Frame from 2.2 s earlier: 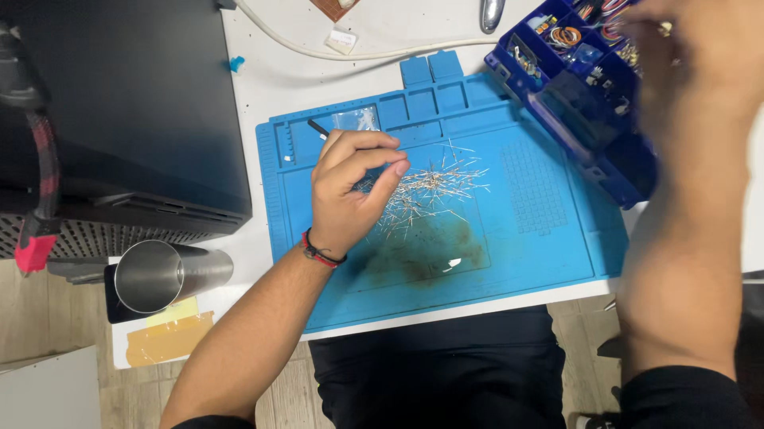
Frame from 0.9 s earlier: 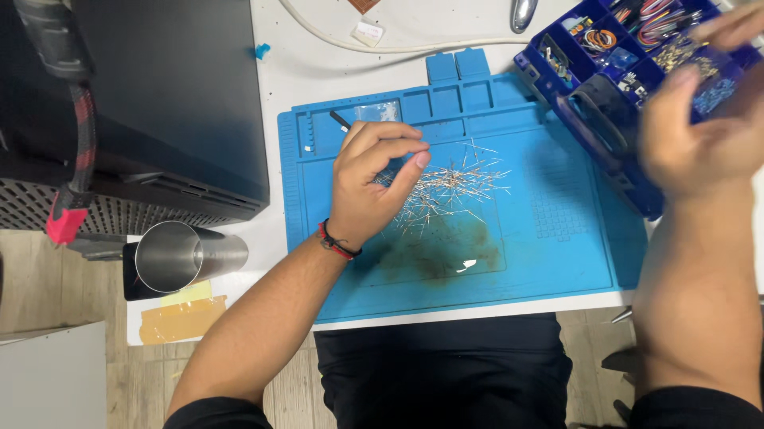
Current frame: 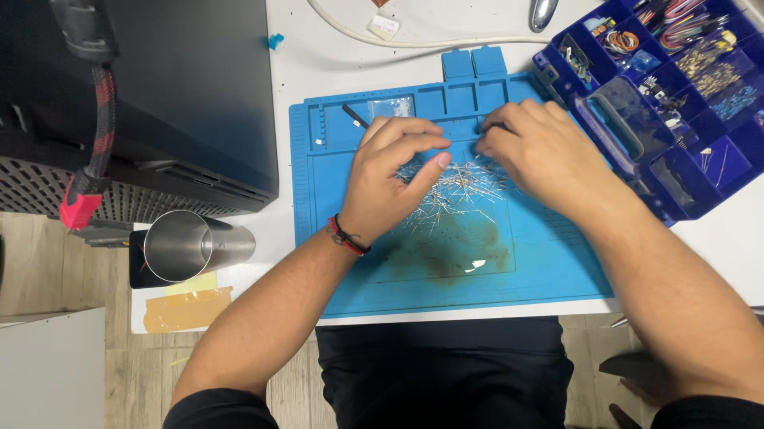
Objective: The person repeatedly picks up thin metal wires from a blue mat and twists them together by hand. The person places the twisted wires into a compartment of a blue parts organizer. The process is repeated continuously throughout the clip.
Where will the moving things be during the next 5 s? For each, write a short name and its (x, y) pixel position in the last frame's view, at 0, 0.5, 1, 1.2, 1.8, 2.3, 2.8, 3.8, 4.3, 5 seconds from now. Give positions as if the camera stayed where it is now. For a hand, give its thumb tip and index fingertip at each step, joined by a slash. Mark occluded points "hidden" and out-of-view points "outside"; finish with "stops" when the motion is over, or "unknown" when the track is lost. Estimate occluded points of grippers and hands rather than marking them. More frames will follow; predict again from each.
left hand: (448, 155)/(450, 144) (457, 175)/(459, 164) (458, 169)/(464, 164) (459, 171)/(463, 168) (457, 170)/(459, 169) (457, 168)/(458, 168) (460, 171)/(457, 168) (460, 174)/(461, 172) (465, 177)/(468, 172) (458, 169)/(459, 166)
right hand: (484, 147)/(494, 149) (474, 164)/(481, 162) (472, 167)/(479, 165) (472, 167)/(477, 167) (472, 167)/(478, 170) (468, 167)/(472, 165) (471, 167)/(475, 170) (470, 171)/(473, 172) (470, 164)/(472, 171) (469, 164)/(476, 165)

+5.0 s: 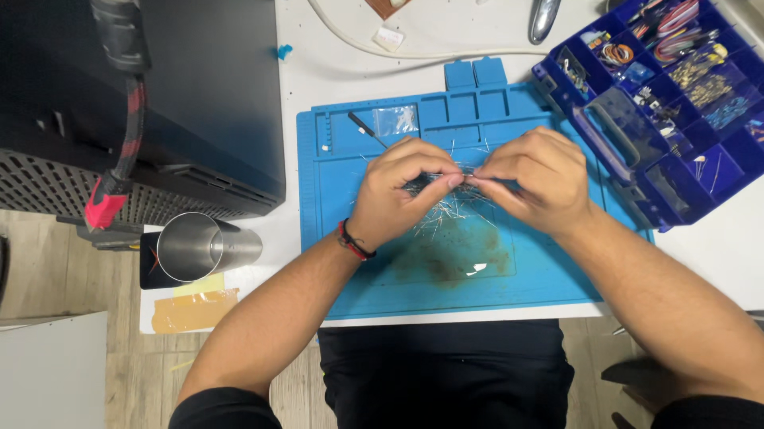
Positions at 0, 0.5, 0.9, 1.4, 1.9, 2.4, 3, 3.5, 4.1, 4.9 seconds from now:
thin metal wire: (466, 176) (469, 179) (471, 178) (480, 186) (475, 193) (485, 177) hidden hidden hidden hidden
left hand: (460, 178)/(460, 176) (454, 172)/(452, 173) (463, 181)/(463, 180) (459, 181)/(458, 182) (465, 190)/(468, 191) (472, 189)/(472, 184) (474, 189)/(474, 186) (453, 192)/(453, 185) (459, 194)/(460, 179) (469, 185)/(472, 187)
right hand: (470, 174)/(477, 175) (481, 175)/(490, 170) (474, 186)/(481, 179) (485, 187)/(500, 180) (479, 193)/(487, 194) (501, 174)/(503, 175) outside (518, 164)/(516, 158) (499, 174)/(513, 164) (481, 185)/(483, 185)

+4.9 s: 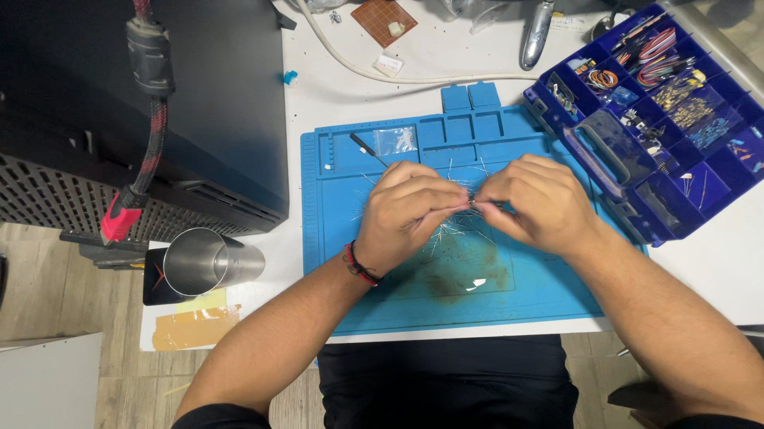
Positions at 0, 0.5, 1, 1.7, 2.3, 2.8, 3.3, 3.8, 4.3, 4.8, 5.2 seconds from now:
thin metal wire: (472, 203) (473, 207) (476, 212) (479, 221) (477, 210) (477, 206) (475, 205) (476, 208) (478, 208) (629, 117) (706, 106)
left hand: (464, 200)/(467, 202) (465, 206)/(471, 205) (469, 212)/(474, 210) (471, 219)/(476, 217) (468, 212)/(473, 209) (469, 210)/(476, 206) (466, 205)/(471, 204) (466, 208)/(472, 207) (467, 212)/(471, 208) (469, 216)/(469, 186) (472, 210)/(477, 197)
right hand: (476, 200)/(478, 200) (476, 207)/(481, 203) (476, 211)/(480, 206) (478, 222)/(480, 221) (478, 209)/(482, 208) (474, 204)/(481, 203) (473, 206)/(481, 206) (473, 210)/(481, 205) (479, 211)/(487, 205) (646, 105)/(639, 116) (734, 96)/(729, 92)

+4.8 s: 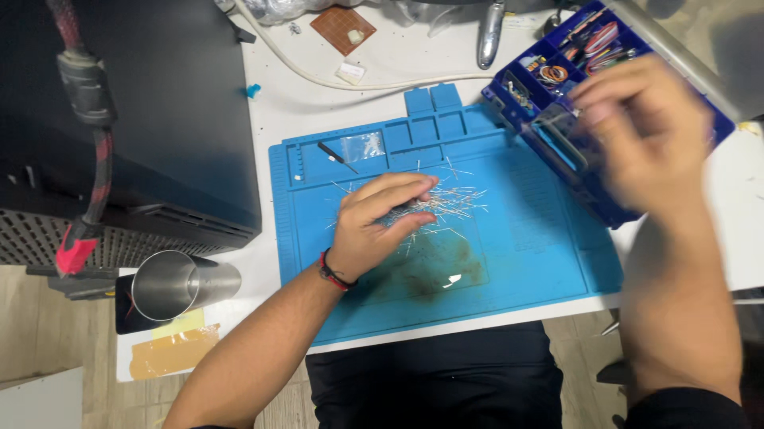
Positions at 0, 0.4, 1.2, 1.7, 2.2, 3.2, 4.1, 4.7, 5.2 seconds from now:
thin metal wire: (575, 112) (651, 95) hidden hidden hidden hidden hidden hidden hidden
thin metal wire: hidden hidden hidden (447, 174) (438, 195) hidden hidden hidden hidden
left hand: (436, 218)/(432, 188) (439, 211)/(442, 198) (433, 208)/(440, 195) (433, 208)/(435, 178) (430, 199)/(433, 193) (422, 210)/(417, 218) (483, 196)/(482, 189) (477, 203)/(483, 196) (478, 205)/(479, 200)
right hand: (589, 100)/(584, 110) (674, 85)/(669, 81) (461, 179)/(465, 174) (459, 181)/(465, 176) (448, 197)/(447, 194) (501, 162)/(502, 166) (518, 191)/(527, 163) (482, 198)/(488, 195) (480, 201)/(485, 200)

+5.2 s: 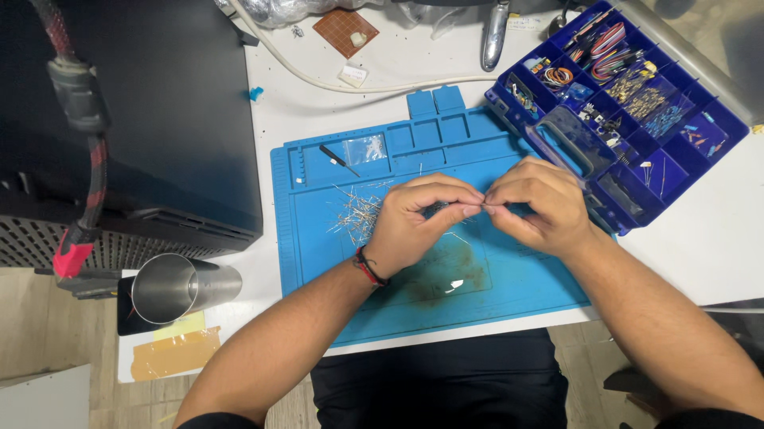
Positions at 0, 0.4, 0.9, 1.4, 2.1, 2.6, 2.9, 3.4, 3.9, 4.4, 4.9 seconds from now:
thin metal wire: (483, 205) (597, 114) hidden hidden hidden hidden hidden hidden hidden hidden hidden
thin metal wire: hidden hidden hidden hidden (466, 199) (471, 193) (476, 198) (480, 210) (482, 212) (485, 212) (488, 209)
left hand: (478, 208)/(479, 203) (459, 193)/(463, 184) (428, 187)/(438, 180) (443, 210)/(436, 207) (456, 206)/(453, 197) (459, 196)/(462, 194) (467, 200)/(471, 195) (478, 215)/(481, 206) (476, 211)/(482, 208) (478, 213)/(482, 206) (474, 209)/(474, 208)
right hand: (481, 204)/(486, 203) (625, 101)/(610, 109) (682, 95)/(676, 71) (495, 194)/(501, 189) (473, 199)/(484, 198) (477, 193)/(478, 190) (478, 198)/(479, 192) (481, 207)/(486, 205) (482, 211)/(486, 211) (488, 209)/(492, 208) (497, 199)/(502, 205)

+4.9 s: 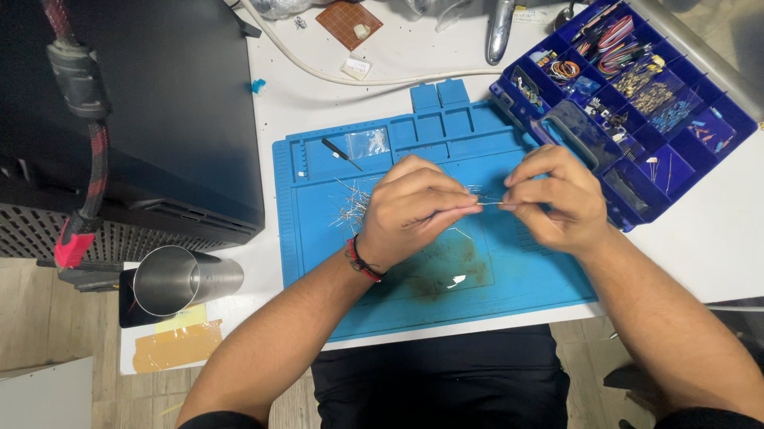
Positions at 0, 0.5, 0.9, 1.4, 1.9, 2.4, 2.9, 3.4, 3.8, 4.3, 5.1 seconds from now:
thin metal wire: (492, 204) (489, 207) (480, 218) (486, 215) (488, 213) (520, 189) hidden hidden hidden hidden hidden
left hand: (478, 203)/(477, 202) (481, 209)/(484, 200) (480, 212)/(482, 213) (480, 213)/(480, 215) (478, 212)/(481, 214) (482, 213)/(479, 178) (484, 219)/(485, 207) (581, 387)/(558, 379) (533, 366)/(533, 359) (534, 366)/(528, 361) (422, 191)/(430, 199)
right hand: (501, 194)/(506, 200) (492, 206)/(498, 203) (479, 217)/(486, 216) (487, 214)/(495, 211) (490, 211)/(499, 210) (549, 186)/(551, 187) (718, 83)/(715, 55) (672, 73)/(669, 71) (611, 110)/(608, 116) (579, 129)/(586, 140) (455, 218)/(463, 205)

